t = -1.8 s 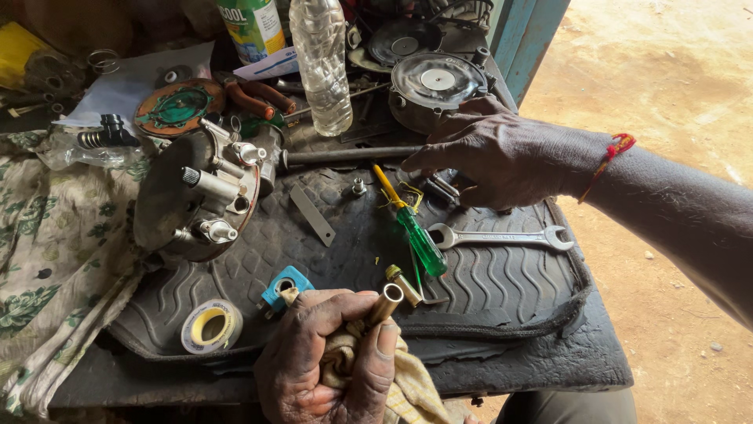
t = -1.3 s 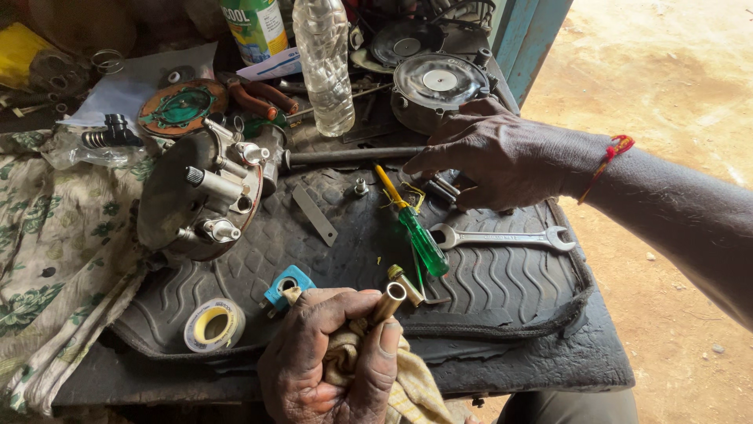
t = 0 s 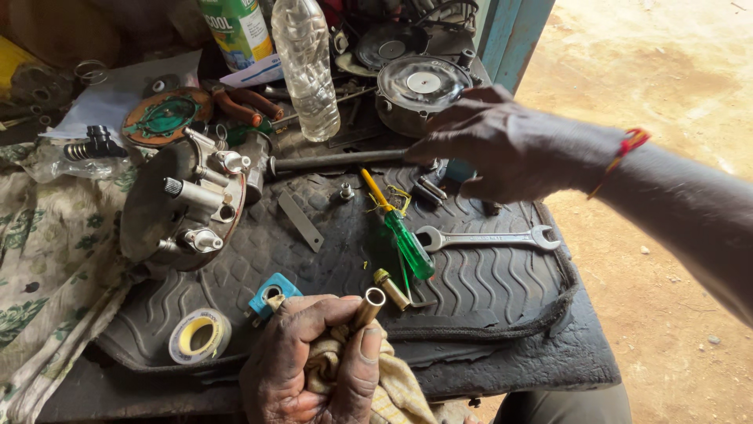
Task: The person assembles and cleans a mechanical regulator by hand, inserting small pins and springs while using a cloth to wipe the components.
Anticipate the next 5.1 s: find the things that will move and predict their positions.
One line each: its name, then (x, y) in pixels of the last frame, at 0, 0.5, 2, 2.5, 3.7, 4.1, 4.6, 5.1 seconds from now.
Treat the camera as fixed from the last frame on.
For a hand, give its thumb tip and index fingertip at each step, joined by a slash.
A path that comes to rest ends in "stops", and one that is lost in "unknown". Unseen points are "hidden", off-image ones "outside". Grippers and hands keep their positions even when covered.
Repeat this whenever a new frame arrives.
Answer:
brass sleeve tube: (368, 307) (369, 308) (373, 290) (318, 192) (353, 216) (371, 217) (377, 182) (435, 202)
beige wiping cloth: (371, 377) (371, 380) (423, 362) (385, 292) (410, 330) (415, 328) (417, 320) (411, 363)
small steel plunger pin: (432, 188) (435, 192) hidden hidden (387, 222) (395, 227) hidden hidden
left hand: (375, 329)/(353, 304) (373, 329)/(353, 307) (383, 302)/(366, 278) (311, 199)/(333, 187) (331, 222)/(327, 197) (347, 218)/(346, 206) (354, 186)/(351, 174) (453, 206)/(414, 128)
right hand: (448, 194)/(406, 155) (442, 205)/(402, 174) (484, 218)/(458, 201) (393, 305)/(389, 293) (409, 229)/(397, 206) (413, 230)/(423, 193) (433, 226)/(453, 153) (541, 176)/(439, 175)

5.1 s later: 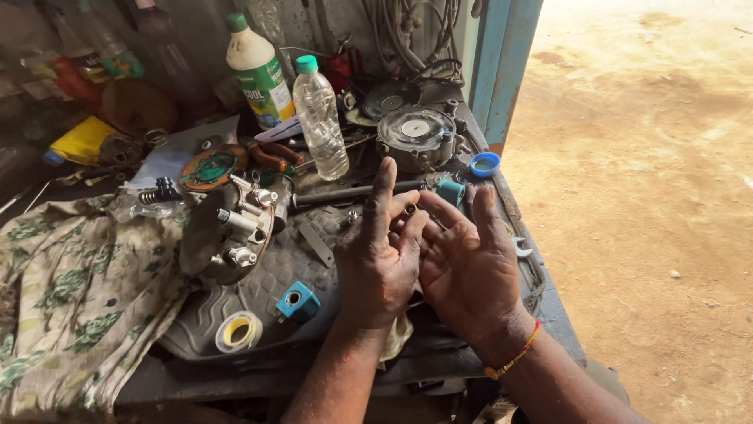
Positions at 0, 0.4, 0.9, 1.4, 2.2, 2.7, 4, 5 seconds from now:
brass sleeve tube: (409, 211) (412, 212) (427, 216) (441, 220) (426, 216) (432, 220) (433, 181) (373, 202)
small steel plunger pin: hidden hidden hidden hidden hidden (436, 218) (380, 207) (357, 210)
left hand: (426, 215)/(388, 160) (428, 218)/(387, 159) (433, 228)/(421, 171) (439, 234)/(429, 205) (435, 231)/(424, 205) (447, 229)/(430, 210) (373, 214)/(384, 188) (366, 209)/(366, 188)
right hand: (490, 190)/(418, 195) (492, 188)/(420, 190) (441, 209)/(420, 200) (465, 198)/(422, 198) (451, 206)/(436, 207) (433, 223)/(416, 219) (449, 166)/(436, 154) (299, 125)/(290, 121)

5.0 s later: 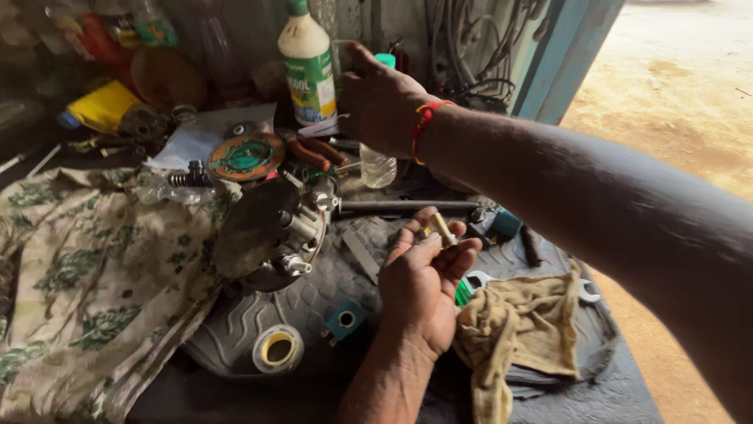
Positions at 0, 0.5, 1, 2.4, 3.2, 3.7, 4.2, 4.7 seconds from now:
brass sleeve tube: (442, 228) (438, 218) (618, 215) (639, 233) (659, 238) (654, 239) (659, 263) hidden
clear plastic bottle with green cap: (379, 130) (493, 85) outside outside outside outside outside (560, 116)
left hand: (435, 236)/(435, 212) (436, 216)/(440, 208) (619, 215)/(621, 202) (630, 224)/(646, 222) (645, 236)/(658, 223) (645, 222)/(661, 233) (666, 238)/(668, 230) (677, 253)/(683, 250)
right hand: (364, 131)/(353, 125) (500, 109)/(502, 84) outside outside outside outside outside (587, 136)/(557, 98)

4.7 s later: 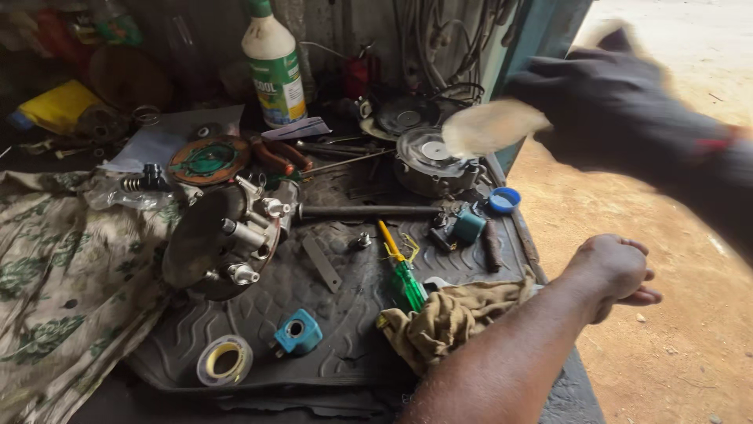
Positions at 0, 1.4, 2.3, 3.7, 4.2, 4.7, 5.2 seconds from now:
brass sleeve tube: hidden (629, 229) (474, 190) (446, 184) (448, 185) (449, 186) (464, 204)
beige wiping cloth: (453, 318) (453, 318) (532, 256) (478, 225) (483, 229) (478, 238) (487, 237)
small steel plunger pin: hidden hidden (469, 208) (445, 196) (444, 201) (443, 207) hidden
clear plastic bottle with green cap: (518, 115) (347, 138) stops
left hand: (634, 255)/(641, 250) (631, 225)/(628, 211) (454, 185)/(466, 177) (424, 175)/(434, 166) (457, 193)/(469, 183) (425, 187)/(442, 179) (443, 187)/(455, 191)
right hand: (543, 137)/(513, 98) (640, 279)/(640, 261) (578, 251)/(574, 240) (501, 198)/(502, 188) (479, 206)/(489, 198) (510, 196)/(498, 186) (517, 193)/(504, 188)

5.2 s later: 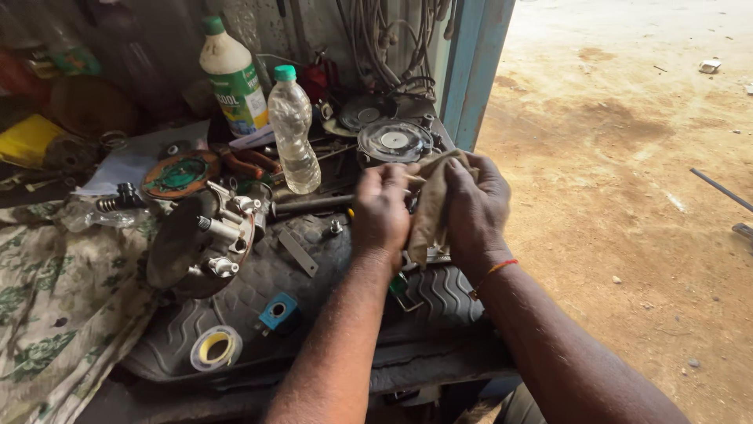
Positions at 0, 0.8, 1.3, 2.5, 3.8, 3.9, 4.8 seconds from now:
brass sleeve tube: (413, 180) (402, 172) (393, 173) (394, 174) (430, 168) (430, 169) (425, 163)
beige wiping cloth: (432, 203) (416, 249) (421, 216) stops
left hand: (392, 167)/(404, 170) (383, 166)/(392, 158) (367, 169)/(379, 166) (375, 167)/(386, 164) (412, 178)/(416, 160) (417, 173)/(418, 160) (409, 171)/(385, 144)
right hand: (452, 162)/(443, 160) (400, 186)/(414, 181) (440, 173)/(450, 166) (411, 192)/(414, 167) (439, 170)/(439, 163) stops

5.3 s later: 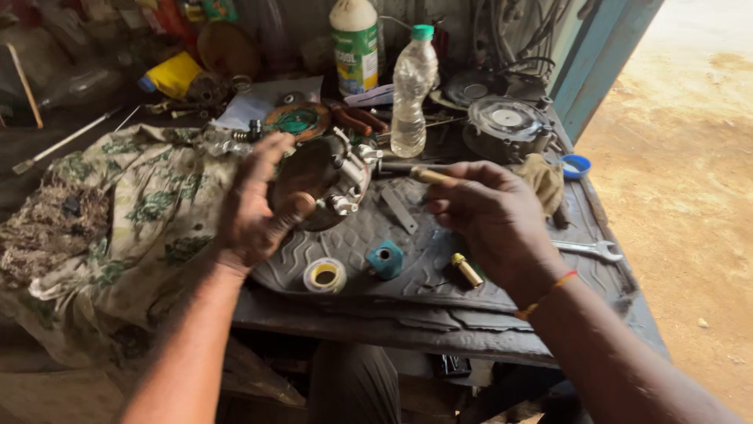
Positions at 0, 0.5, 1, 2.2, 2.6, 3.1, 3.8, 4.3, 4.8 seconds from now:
brass sleeve tube: (435, 178) (382, 191) (374, 189) (375, 188) (371, 188) (367, 184) (373, 186) stops
left hand: (313, 204)/(289, 134) (333, 225)/(303, 148) stops
right hand: (454, 181)/(453, 174) (394, 191)/(395, 188) (382, 195)/(382, 183) (377, 197)/(383, 184) (375, 199)/(382, 189) (370, 193)/(378, 187) (374, 198)/(382, 186) (373, 196)/(376, 184) (377, 193)/(393, 198)

